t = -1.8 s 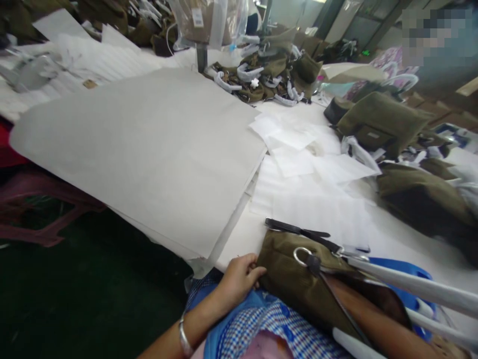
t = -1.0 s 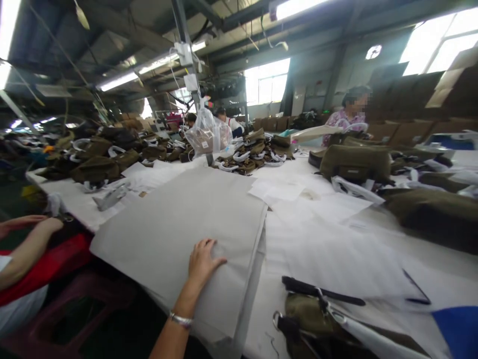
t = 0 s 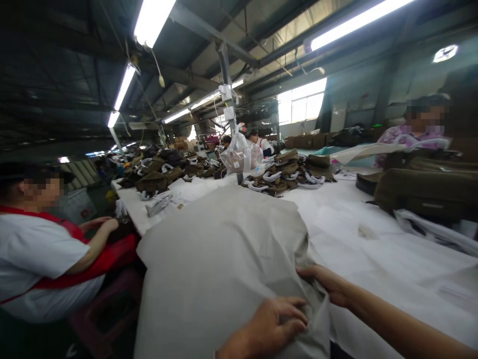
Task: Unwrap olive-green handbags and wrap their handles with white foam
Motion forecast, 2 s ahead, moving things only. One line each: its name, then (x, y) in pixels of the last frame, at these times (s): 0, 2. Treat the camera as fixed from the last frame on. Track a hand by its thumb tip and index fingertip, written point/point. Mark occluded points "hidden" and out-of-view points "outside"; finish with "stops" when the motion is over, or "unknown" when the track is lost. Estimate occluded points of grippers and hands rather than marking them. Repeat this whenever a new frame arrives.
grey stuffing paper sheet: (228, 269) (337, 273)
left hand: (302, 318)/(309, 320) (324, 264)/(303, 236)
right hand: (292, 265)/(289, 273) (329, 313)/(317, 287)

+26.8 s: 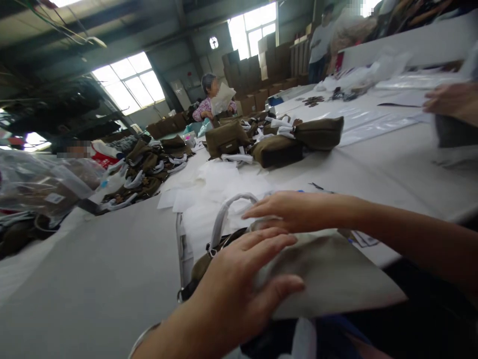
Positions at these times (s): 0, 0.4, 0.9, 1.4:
grey stuffing paper sheet: (321, 274) (314, 276) (289, 261) (268, 260)
left hand: (300, 281)/(304, 240) (332, 316)/(335, 239) (275, 270)/(278, 219) (258, 277)/(240, 224)
right hand: (275, 222)/(256, 212) (331, 264)/(319, 231) (306, 247)/(277, 231) (276, 275)/(266, 283)

